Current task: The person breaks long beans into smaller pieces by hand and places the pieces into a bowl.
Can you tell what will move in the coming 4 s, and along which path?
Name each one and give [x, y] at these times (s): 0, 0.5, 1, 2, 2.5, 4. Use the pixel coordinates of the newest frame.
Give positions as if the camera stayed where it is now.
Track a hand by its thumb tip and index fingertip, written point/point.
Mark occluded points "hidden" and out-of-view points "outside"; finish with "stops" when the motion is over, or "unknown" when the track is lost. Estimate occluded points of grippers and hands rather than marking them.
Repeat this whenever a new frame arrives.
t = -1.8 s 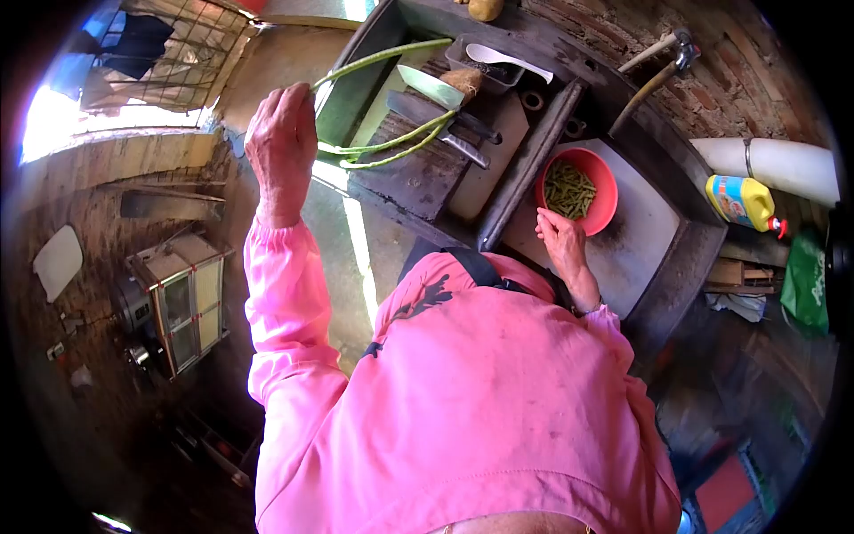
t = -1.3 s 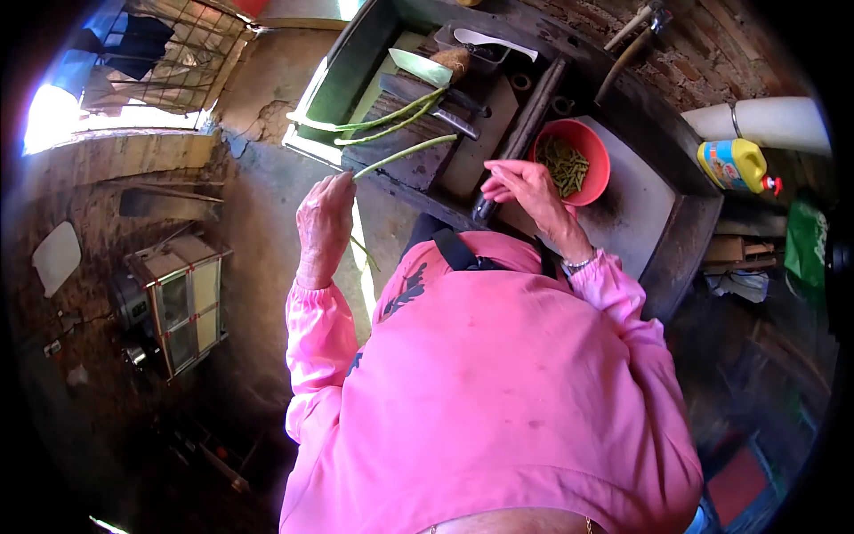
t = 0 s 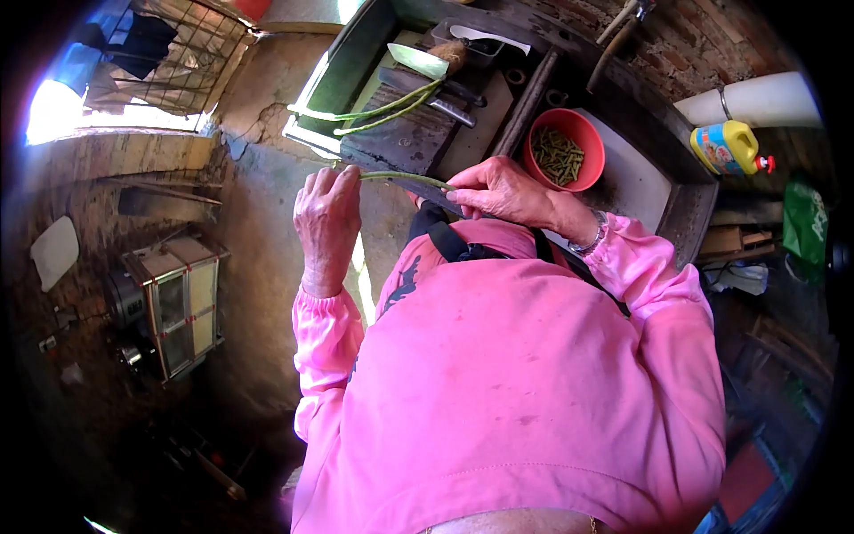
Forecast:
long green bean: [371, 175] [384, 186] [412, 171] [447, 172] [453, 168] [474, 156]
left hand: [356, 182]/[357, 173] [376, 196]/[371, 200] [398, 177]/[402, 168] [434, 179]/[432, 174] [439, 172]/[438, 166] [460, 178]/[452, 176]
right hand: [452, 195]/[456, 201] [537, 104]/[525, 109] [460, 170]/[458, 193] [567, 137]/[572, 136] [482, 180]/[483, 185] [504, 141]/[493, 151]

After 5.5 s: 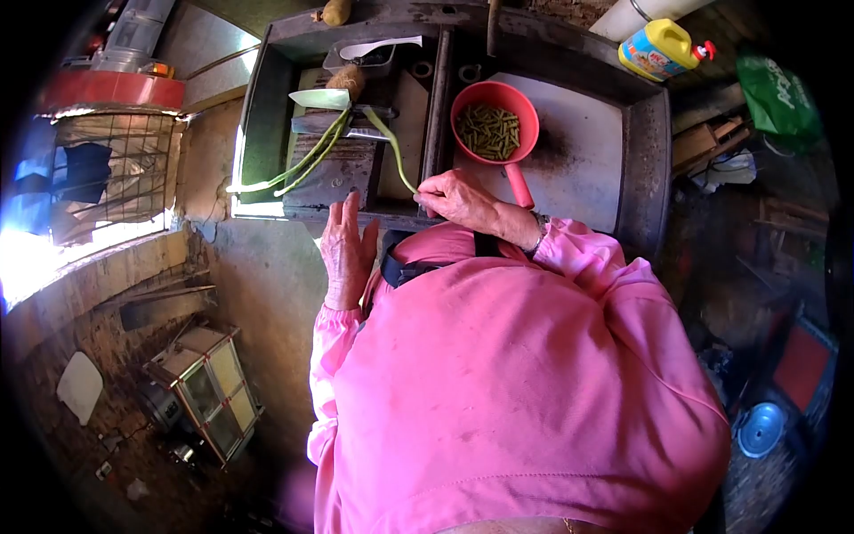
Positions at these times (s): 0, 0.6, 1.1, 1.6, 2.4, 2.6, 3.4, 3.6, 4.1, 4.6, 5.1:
red plastic bowl with handle: [494, 124] [494, 124] [494, 124] [494, 124] [489, 125] [494, 123] [494, 95] stops
long green bean: [396, 151] [386, 210] [377, 201] [389, 206] [382, 206] [383, 217] [387, 221] [387, 220] [386, 225] [393, 224] [394, 226]
left hand: [372, 222]/[358, 193] [366, 211]/[360, 209] [372, 213]/[364, 217] [377, 210]/[375, 206] [378, 222]/[372, 221] [380, 232]/[374, 231] [382, 235]/[376, 235] [381, 234]/[377, 236] [383, 238]/[378, 238] [389, 240]/[384, 238] [390, 240]/[384, 240]
right hand: [420, 199]/[428, 206] [414, 219]/[418, 219] [464, 103]/[447, 114] [398, 212]/[405, 225] [496, 92]/[505, 97] [524, 127]/[534, 133] [515, 111]/[525, 124] [523, 15]/[528, 31] outside outside outside

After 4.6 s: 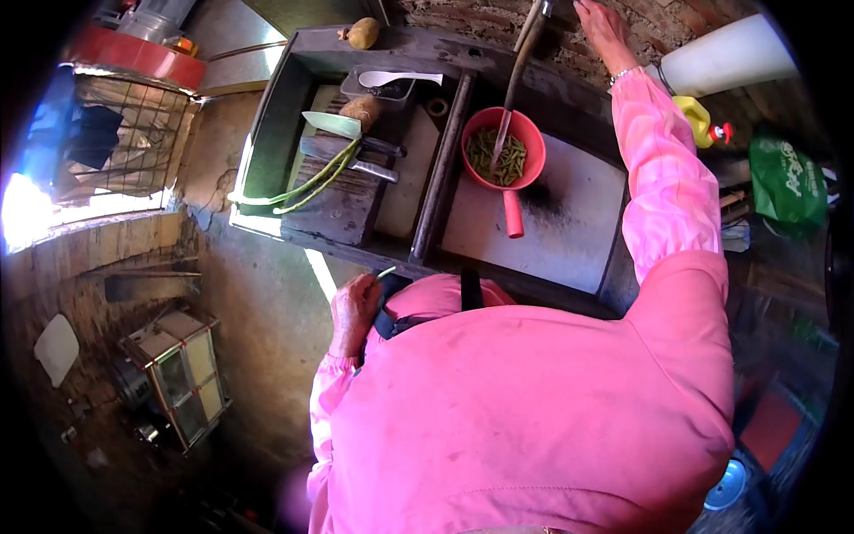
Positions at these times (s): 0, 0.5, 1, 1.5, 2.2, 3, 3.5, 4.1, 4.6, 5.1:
red plastic bowl with handle: [503, 150] [503, 150] [503, 150] [503, 150] [503, 150] [503, 150] [503, 150] [500, 163] [494, 206] [471, 230]
long green bean: [384, 272] [385, 275] [385, 276] [384, 276] [384, 277] [386, 276] [388, 271] [378, 264] [367, 254] [380, 250]
left hand: [379, 287]/[374, 284] [379, 288]/[374, 286] [379, 291]/[374, 289] [378, 291]/[375, 288] [379, 290]/[374, 289] [381, 289]/[376, 287] [381, 286]/[376, 284] [374, 278]/[369, 276] [364, 273]/[366, 264] [372, 269]/[371, 264]
right hand: [581, 13]/[588, 2] [580, 6]/[584, 13] [582, 13]/[584, 7] [580, 17]/[584, 1] [576, 19]/[583, 2] [555, 24]/[564, 16] [530, 101]/[533, 110] [507, 223]/[516, 220] [521, 264]/[526, 261] [379, 255]/[373, 233]

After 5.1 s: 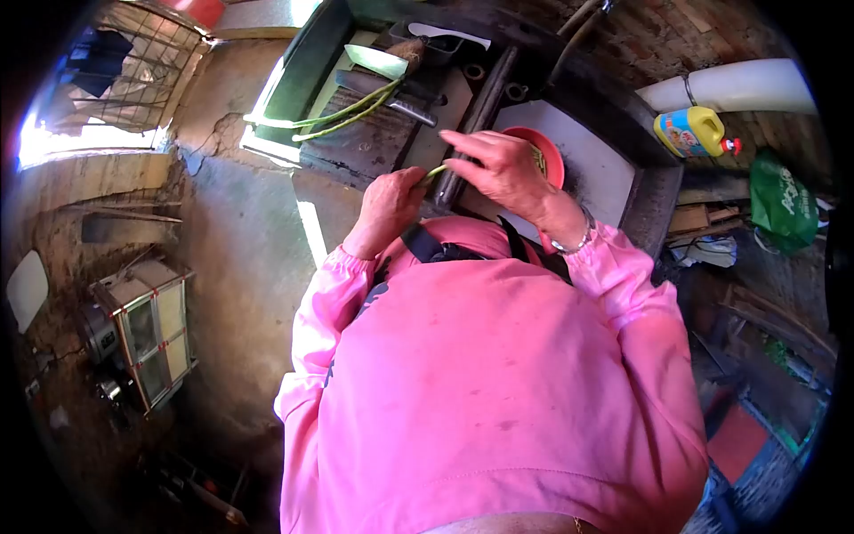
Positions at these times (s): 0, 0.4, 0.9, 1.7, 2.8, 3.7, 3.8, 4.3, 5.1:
long green bean: [435, 171] [417, 181] [424, 173] [432, 189] [436, 171] [449, 181] [443, 184] [440, 179] [453, 165]
left hand: [423, 189]/[421, 185] [401, 193]/[395, 184] [406, 188]/[398, 188] [419, 190]/[414, 181] [434, 186]/[446, 191] [381, 149]/[403, 146] [398, 151]/[422, 146] [435, 160]/[451, 157] [446, 174]/[447, 166]
right hand: [451, 164]/[450, 141] [436, 185]/[451, 183] [453, 166]/[447, 187] [442, 195]/[442, 213] [515, 148]/[517, 140] [459, 177]/[452, 176] [455, 176]/[443, 175] [448, 178]/[439, 190] [456, 172]/[457, 171]

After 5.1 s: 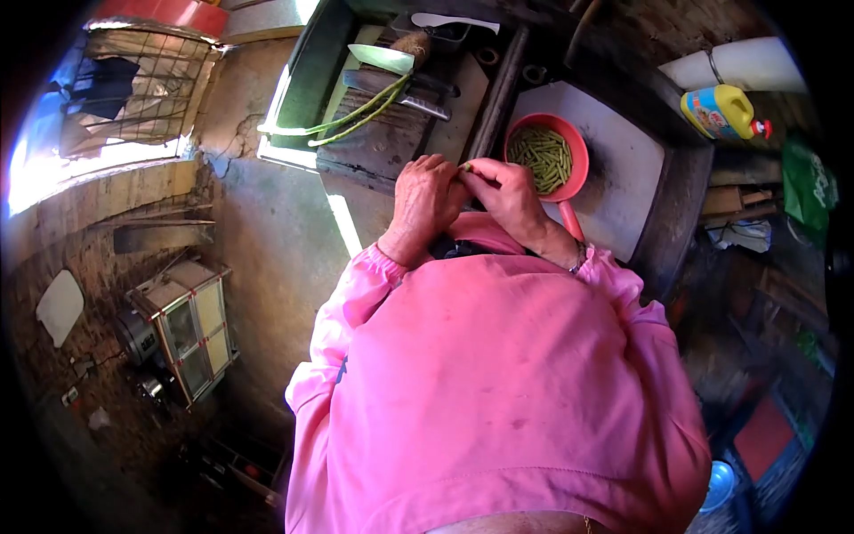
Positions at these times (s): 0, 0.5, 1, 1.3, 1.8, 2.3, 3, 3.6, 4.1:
long green bean: [338, 123] [338, 123] [338, 123] [328, 119] [269, 163] [318, 236] [332, 236] [306, 196] [365, 186]
left hand: [455, 180]/[455, 171] [355, 215]/[348, 217] [316, 131]/[319, 119] [307, 127]/[309, 123] [267, 167]/[266, 168] [330, 236]/[327, 234] [352, 232]/[347, 233] [305, 199]/[303, 198] [372, 189]/[364, 188]
right hand: [464, 177]/[466, 175] [549, 158]/[551, 147] [532, 163]/[534, 155] [532, 169]/[534, 163] [463, 131]/[455, 129] [410, 162]/[393, 156] [415, 216]/[396, 196] [455, 212]/[460, 210] [506, 116]/[480, 134]

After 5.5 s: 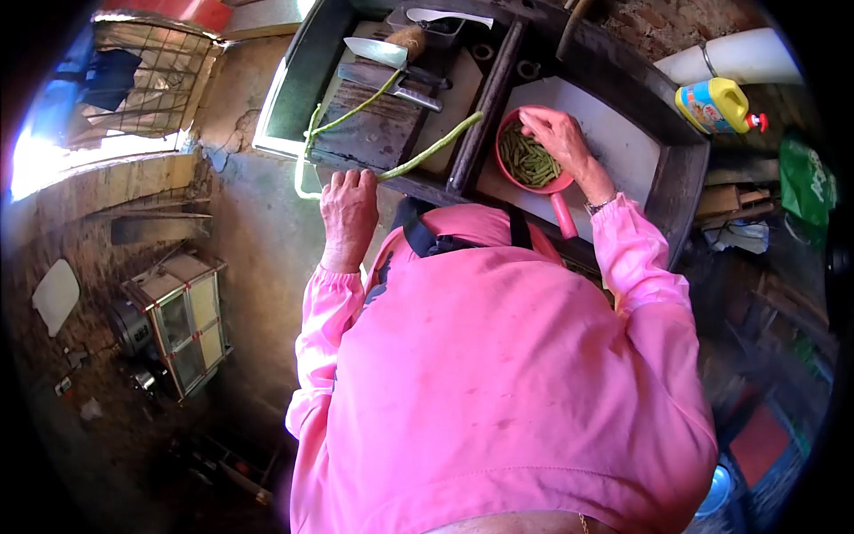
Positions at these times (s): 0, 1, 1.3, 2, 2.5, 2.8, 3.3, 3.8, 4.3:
long green bean: [352, 186] [373, 186] [356, 203] [358, 169] [370, 176] [315, 187] [331, 172] [353, 163] [355, 147]
left hand: [372, 185]/[368, 183] [401, 189]/[397, 185] [386, 199]/[381, 200] [379, 179]/[383, 164] [420, 168]/[413, 166] [362, 180]/[361, 179] [389, 174]/[388, 172] [403, 176]/[401, 174] [407, 159]/[404, 157]
right hand: [524, 116]/[520, 112] [496, 147]/[487, 166] [591, 79]/[576, 73] [452, 193]/[460, 209] [480, 127]/[470, 142] [567, 108]/[557, 116] [508, 135]/[510, 122] [453, 187]/[466, 187] [461, 179]/[467, 184]

